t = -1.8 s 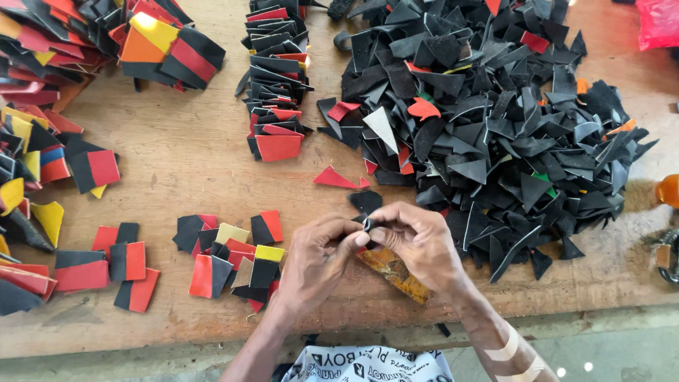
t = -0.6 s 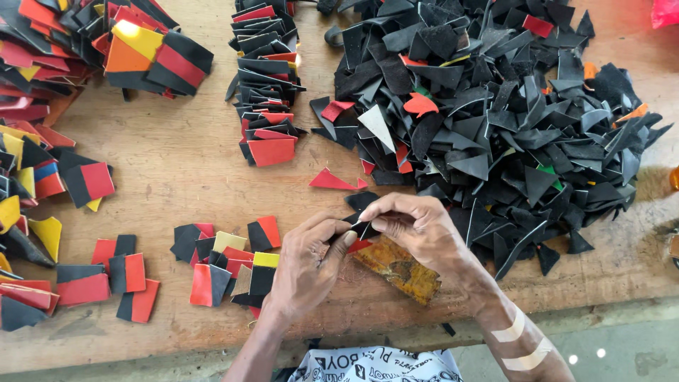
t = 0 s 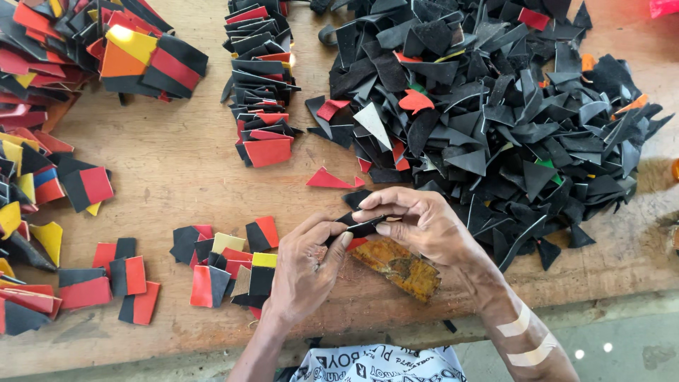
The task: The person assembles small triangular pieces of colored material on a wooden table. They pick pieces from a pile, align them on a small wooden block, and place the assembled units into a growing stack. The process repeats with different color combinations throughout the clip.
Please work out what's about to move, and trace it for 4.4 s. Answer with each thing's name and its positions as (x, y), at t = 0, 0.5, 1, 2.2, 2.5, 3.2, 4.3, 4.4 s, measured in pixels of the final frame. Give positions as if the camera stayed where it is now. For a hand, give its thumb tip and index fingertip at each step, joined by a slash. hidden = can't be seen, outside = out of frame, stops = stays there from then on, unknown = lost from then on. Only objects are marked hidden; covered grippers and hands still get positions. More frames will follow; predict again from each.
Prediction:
black triangular scrap: (366, 226) (367, 221) (368, 216) (373, 226) (360, 226) (369, 208) (365, 225) (369, 233)
red and black patch: (355, 241) (362, 245) (354, 228) (358, 244) (365, 244) (350, 196) (347, 237) (355, 244)
left hand: (348, 235)/(347, 231) (364, 244)/(363, 230) (344, 217)/(346, 221) (343, 227)/(357, 229) (352, 225)/(369, 223) (366, 223)/(352, 191) (366, 234)/(353, 241) (365, 228)/(341, 241)
right hand: (379, 229)/(364, 204) (352, 225)/(376, 231) (383, 211)/(366, 197) (394, 204)/(369, 193) (359, 233)/(361, 220) (373, 213)/(371, 208) (373, 233)/(372, 228) (376, 233)/(372, 227)

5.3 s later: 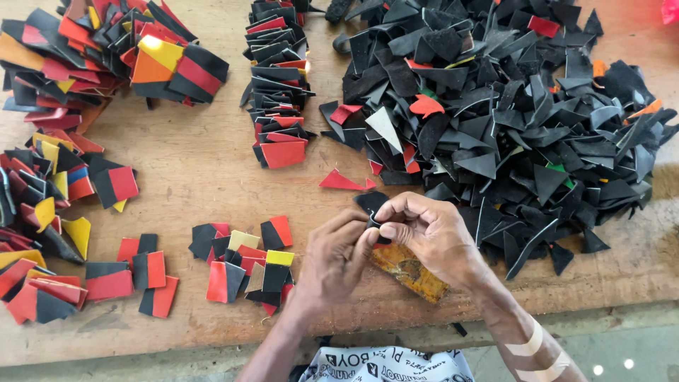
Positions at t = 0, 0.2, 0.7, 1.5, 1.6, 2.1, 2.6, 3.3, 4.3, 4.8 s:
black triangular scrap: (377, 225) (387, 237) (333, 225) (288, 171) stops
red and black patch: (376, 243) (358, 222) (323, 228) (287, 154) stops
worn yellow-brown rectangular block: (405, 271) (405, 271) (405, 271) (405, 271) (405, 271) (405, 271) (405, 271) (414, 273) (393, 264) (403, 260)
orange and black patch: (276, 233) (276, 233) (276, 233) (276, 233) (276, 233) (276, 233) (276, 233) (411, 224) (397, 269) (399, 271)
left hand: (377, 232)/(378, 229) (330, 215)/(356, 223) (333, 238)/(334, 211) (270, 178)/(249, 140) (269, 183)/(250, 147) (277, 174)/(249, 140) (256, 166)/(237, 140) (373, 283)/(386, 225) (372, 285)/(366, 228) (371, 285)/(365, 228)
right hand: (384, 229)/(380, 220) (395, 226)/(388, 218) (342, 224)/(347, 208) (297, 186)/(300, 143) (297, 190)/(301, 143) (295, 180)/(295, 138) (308, 207)/(304, 195) (410, 226)/(408, 205) (409, 296)/(402, 257) (441, 258)/(444, 231)

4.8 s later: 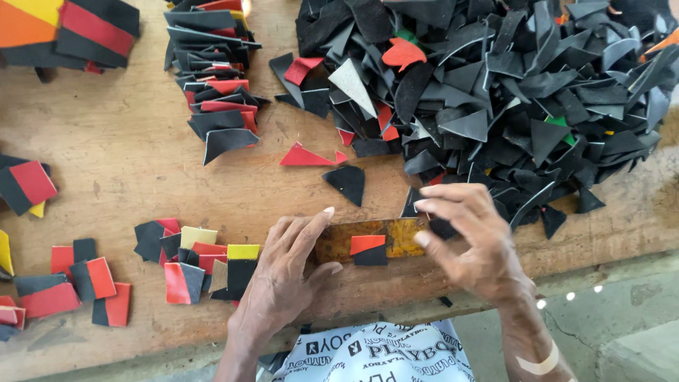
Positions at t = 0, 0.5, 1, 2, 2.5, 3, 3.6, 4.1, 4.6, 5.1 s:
black scrap with curved edge: hidden hidden hidden (489, 97) (374, 224) (369, 227) (372, 216) (487, 175) stops
handful of mixed scraps with a white triangle: (361, 87) (361, 87) (361, 87) (361, 87) (361, 87) (361, 87) (361, 87) (361, 87) (375, 81) (574, 29)
left hand: (337, 270)/(326, 208) (339, 273)/(334, 208) (343, 268)/(335, 207) (335, 268)/(334, 212) (339, 269)/(332, 213) (338, 269)/(332, 211) (365, 270)/(366, 245) (365, 273)/(364, 252) stops
right hand: (416, 236)/(420, 206) (475, 184)/(475, 178) (457, 157)/(463, 132) (498, 98)/(515, 79) (391, 219)/(384, 207) (387, 215)/(382, 200) (383, 226)/(384, 200) (485, 155)/(497, 126) (351, 126)/(353, 31) (529, 54)/(553, 2)

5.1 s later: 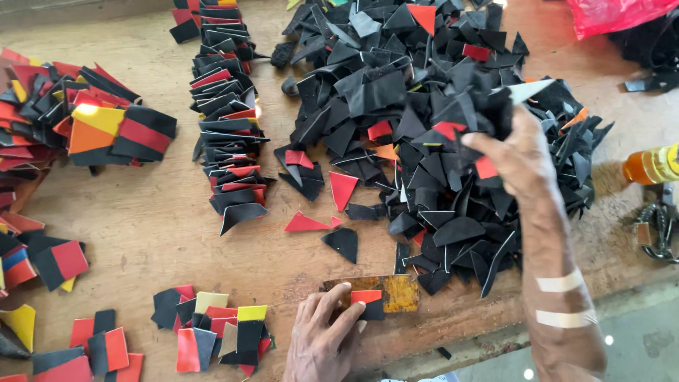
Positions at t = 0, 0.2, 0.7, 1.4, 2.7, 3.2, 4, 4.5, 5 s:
red triangular scrap: (342, 188) (342, 188) (342, 188) (339, 184) (383, 274) (374, 287) (359, 282) stops
handful of mixed scraps with a white triangle: (493, 119) (514, 125) (483, 147) stops
left hand: (360, 328)/(360, 307) (359, 328)/(358, 307) (326, 306)/(322, 285) (348, 317)/(338, 278) (371, 326)/(347, 270) (356, 332)/(349, 294) (352, 327)/(347, 302) (352, 326)/(347, 302) (352, 331)/(339, 300)
right hand: (465, 138)/(473, 103) (487, 140)/(518, 103) (459, 162)/(464, 142) (347, 185)/(355, 177) (388, 265)/(381, 256) (379, 276)/(369, 268) (355, 273)/(347, 268) (358, 271)/(352, 268) (381, 255)/(370, 254)

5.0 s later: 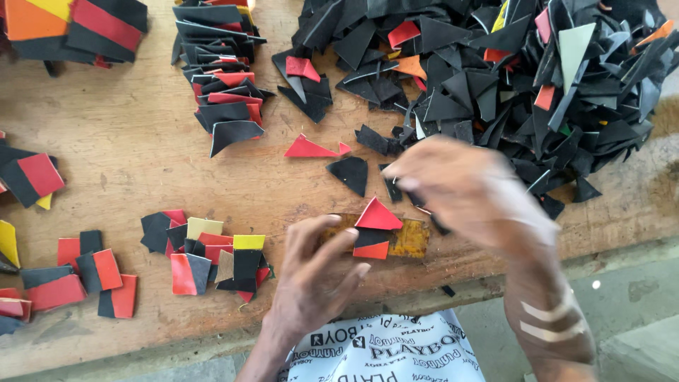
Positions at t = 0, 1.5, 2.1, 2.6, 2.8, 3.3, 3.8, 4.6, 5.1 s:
orange and black patch: (371, 243) (371, 243) (371, 243) (371, 243) (371, 243) (371, 243) (371, 243) (361, 257) (349, 223)
red triangular scrap: (377, 216) (377, 216) (377, 216) (377, 216) (377, 216) (377, 216) (376, 219) (398, 208) (354, 238)
left hand: (361, 271)/(349, 238) (356, 269)/(356, 239) (357, 267)/(347, 220) (359, 278)/(347, 223) (356, 269)/(333, 219) (324, 254)/(310, 226) (362, 262)/(340, 242) (366, 269)/(359, 266) (348, 237)/(352, 209)
right hand: (406, 192)/(392, 190) (415, 202)/(414, 205) (411, 207)/(408, 193) (425, 202)/(418, 193) (459, 203)/(454, 198) (438, 198)/(433, 187) (391, 219)/(384, 189) (400, 215)/(405, 204) (364, 241)/(360, 199)

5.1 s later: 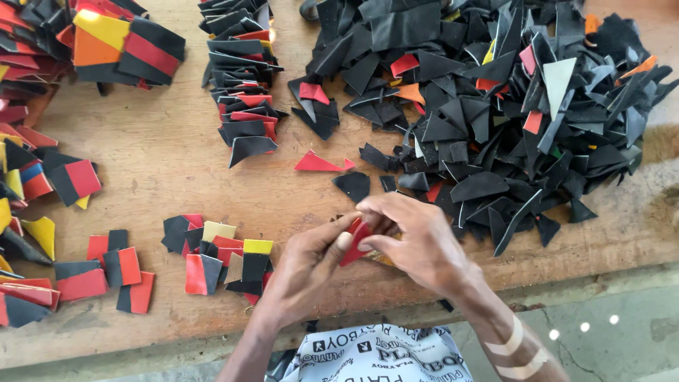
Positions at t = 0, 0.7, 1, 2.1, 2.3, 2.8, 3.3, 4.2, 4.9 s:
worn yellow-brown rectangular block: (377, 253) (377, 253) (377, 253) (377, 244) (374, 243) (387, 237) stops
orange and black patch: (352, 228) (245, 137) (251, 140) stops
black scrap with curved edge: (478, 187) (478, 187) (478, 187) (478, 187) (478, 187) (478, 187) (464, 187) (390, 223) (385, 226)
red triangular scrap: (356, 243) (248, 143) (259, 150) stops
yellow and black patch: (255, 260) (255, 260) (255, 260) (382, 251) (383, 251) (386, 244) (386, 244) (386, 244) (384, 250)
left hand: (351, 241)/(356, 216) (175, 232)/(158, 212) (236, 262)/(181, 217) (342, 255)/(353, 206) (347, 253)/(353, 206) (351, 257)/(353, 207) (355, 257)/(355, 207) (372, 258)/(351, 229) (377, 264)/(377, 241)
right hand: (365, 245)/(363, 206) (250, 147)/(252, 116) (251, 188)/(252, 156) (384, 273)/(396, 238) (388, 278)/(403, 239) (464, 226)/(492, 203) (487, 187)/(492, 175) (428, 206)/(420, 196) (398, 229)/(405, 216)

